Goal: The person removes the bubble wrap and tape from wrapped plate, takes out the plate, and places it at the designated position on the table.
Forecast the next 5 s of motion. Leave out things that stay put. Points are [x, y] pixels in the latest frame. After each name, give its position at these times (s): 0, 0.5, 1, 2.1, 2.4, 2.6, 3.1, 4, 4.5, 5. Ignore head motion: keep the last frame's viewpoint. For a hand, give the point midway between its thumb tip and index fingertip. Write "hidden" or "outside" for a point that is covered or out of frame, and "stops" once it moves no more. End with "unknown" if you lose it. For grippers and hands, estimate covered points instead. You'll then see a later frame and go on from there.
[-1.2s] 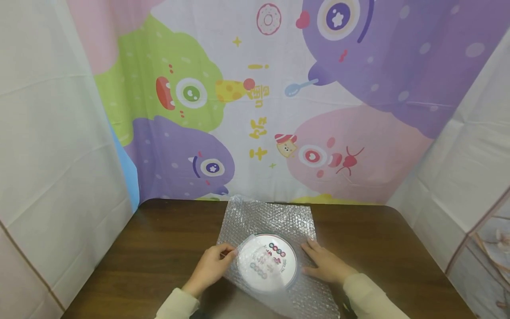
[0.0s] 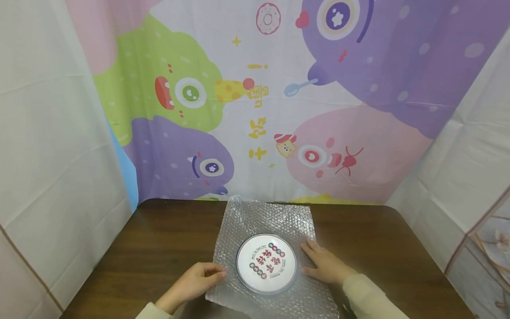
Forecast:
left hand: [226, 268] [228, 285] [230, 292] [230, 281] [228, 262] [231, 261] [236, 275] [237, 279] unknown

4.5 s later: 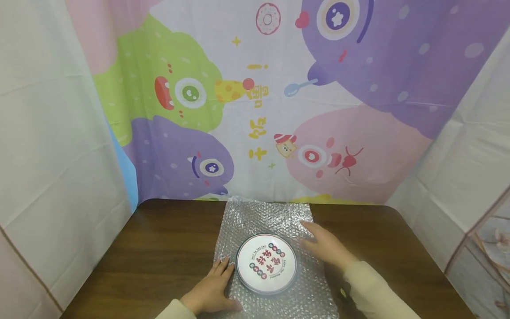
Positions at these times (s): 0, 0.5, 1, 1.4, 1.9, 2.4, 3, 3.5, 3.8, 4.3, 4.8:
white round plate with red lettering: [266, 263] [266, 263] [266, 263] [266, 263] [267, 263] [267, 263] [284, 252] [312, 245] [333, 243] [355, 251] [359, 257]
right hand: [295, 227] [285, 232] [285, 241] [286, 245] [287, 247] [288, 249] [305, 239] [332, 236] [353, 236] [375, 242] [381, 247]

